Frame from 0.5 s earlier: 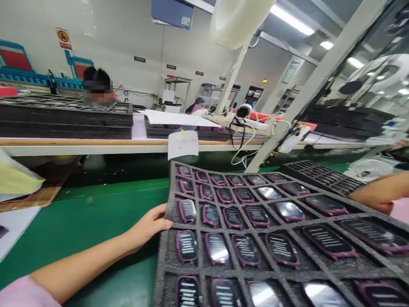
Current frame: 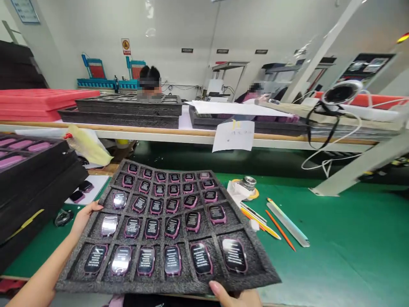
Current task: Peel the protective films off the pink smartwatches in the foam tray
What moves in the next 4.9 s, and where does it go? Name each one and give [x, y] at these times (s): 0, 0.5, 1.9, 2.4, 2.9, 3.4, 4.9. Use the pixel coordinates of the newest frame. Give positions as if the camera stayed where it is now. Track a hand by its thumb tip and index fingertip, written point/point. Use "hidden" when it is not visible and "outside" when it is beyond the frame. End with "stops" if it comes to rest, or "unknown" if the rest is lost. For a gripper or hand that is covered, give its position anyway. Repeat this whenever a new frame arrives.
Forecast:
left hand: [107, 205]/[112, 197] [117, 195]/[116, 186] [165, 191]/[161, 176] [166, 188]/[161, 175] [147, 183]/[141, 173] [132, 180]/[129, 173] [128, 186]/[125, 172]
right hand: [205, 277]/[203, 260] [246, 230]/[243, 226] [184, 191]/[186, 178] [187, 189]/[190, 178] [204, 189]/[205, 178] [207, 188]/[208, 177] [165, 202]/[162, 187]

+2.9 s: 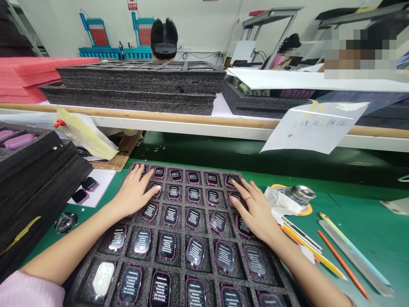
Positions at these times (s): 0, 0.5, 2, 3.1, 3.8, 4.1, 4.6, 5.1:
left hand: [159, 186]/[151, 169] [140, 181]/[136, 169] [136, 186]/[132, 168] [133, 185]/[133, 170] [153, 211]/[157, 191] [152, 210]/[153, 189] [159, 212]/[160, 191] [156, 210]/[155, 188]
right hand: [232, 197]/[232, 180] [235, 195]/[236, 179] [182, 215]/[178, 192] [194, 217]/[187, 193] [208, 221]/[202, 196] [196, 219]/[193, 195] [211, 216]/[208, 192] [207, 221]/[204, 196]

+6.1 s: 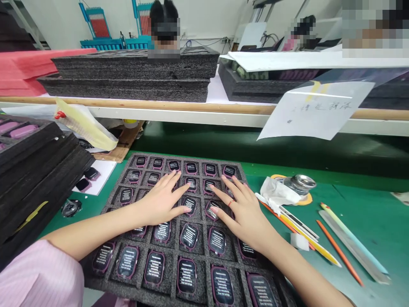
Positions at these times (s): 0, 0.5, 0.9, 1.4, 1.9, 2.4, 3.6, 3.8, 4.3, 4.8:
black foam tray of pink smartwatches: [177, 220] [177, 220] [177, 215] [178, 205] [177, 192] stops
left hand: [190, 210]/[190, 184] [185, 206]/[183, 182] [180, 256]/[193, 211] [162, 278]/[197, 239] [189, 219]/[187, 186] [187, 211]/[184, 185] [182, 231]/[188, 204] [184, 238]/[189, 208] [183, 236]/[187, 206] [175, 242]/[188, 229]
right hand: [213, 206]/[211, 186] [242, 204]/[236, 188] [247, 203]/[240, 185] [244, 203]/[246, 181] [215, 203]/[208, 188] [240, 206]/[232, 189] [246, 217]/[238, 195] [227, 235]/[218, 210] [250, 236]/[243, 211] [256, 239]/[247, 214]

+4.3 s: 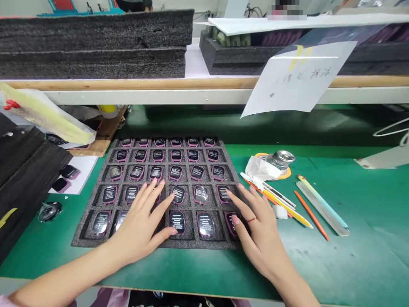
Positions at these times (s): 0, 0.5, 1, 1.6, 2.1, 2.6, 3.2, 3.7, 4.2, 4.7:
black foam tray of pink smartwatches: [165, 181] [165, 181] [165, 181] [165, 181] [165, 181] [165, 181] [165, 181] [166, 180] [171, 183] [173, 186]
left hand: [172, 224]/[174, 195] [164, 232]/[176, 217] [168, 246]/[176, 224] [167, 246]/[175, 226] [166, 245]/[171, 224] [160, 242]/[167, 223] [120, 244]/[120, 236] unknown
right hand: [236, 215]/[228, 192] [242, 217]/[232, 194] [226, 228]/[227, 202] [213, 250]/[212, 223] [234, 250]/[244, 226] [252, 253]/[268, 230] [256, 243]/[264, 225] [249, 231]/[254, 216] [245, 223]/[248, 212] [152, 194]/[157, 173]

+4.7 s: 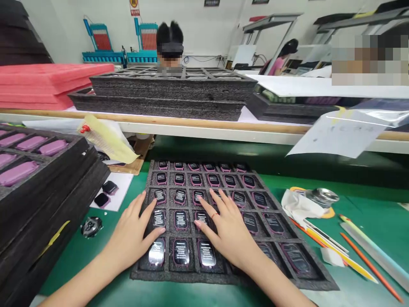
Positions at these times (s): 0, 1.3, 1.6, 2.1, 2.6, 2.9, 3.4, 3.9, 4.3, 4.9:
left hand: [160, 224]/[157, 199] [159, 223]/[156, 199] [158, 234]/[157, 209] [158, 247]/[159, 221] [146, 273]/[156, 257] [147, 276]/[155, 260] [150, 273]/[158, 258] [168, 296]/[185, 288] [208, 290]/[218, 272] [222, 296]/[208, 296]
right hand: [197, 219]/[199, 197] [182, 234]/[181, 201] [183, 232]/[182, 203] [186, 250]/[181, 221] [192, 277]/[182, 254] [199, 280]/[191, 257] [224, 280]/[216, 262] [247, 288]/[244, 260] [303, 297]/[293, 280] [364, 248]/[353, 250]

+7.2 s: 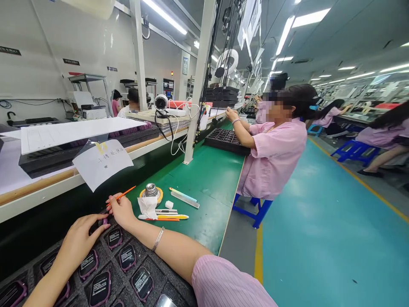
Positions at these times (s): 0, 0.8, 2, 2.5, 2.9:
orange stick tool: [121, 195] [120, 202] [122, 199] [104, 215] [102, 217]
left hand: [106, 224]/[107, 219] [111, 232]/[105, 218] [93, 245]/[90, 242] [87, 252]/[82, 241] [88, 252]/[78, 238]
right hand: [105, 197]/[105, 198] [102, 212]/[104, 209] [99, 207]/[101, 205] [85, 226]/[86, 225] [83, 231]/[84, 228]

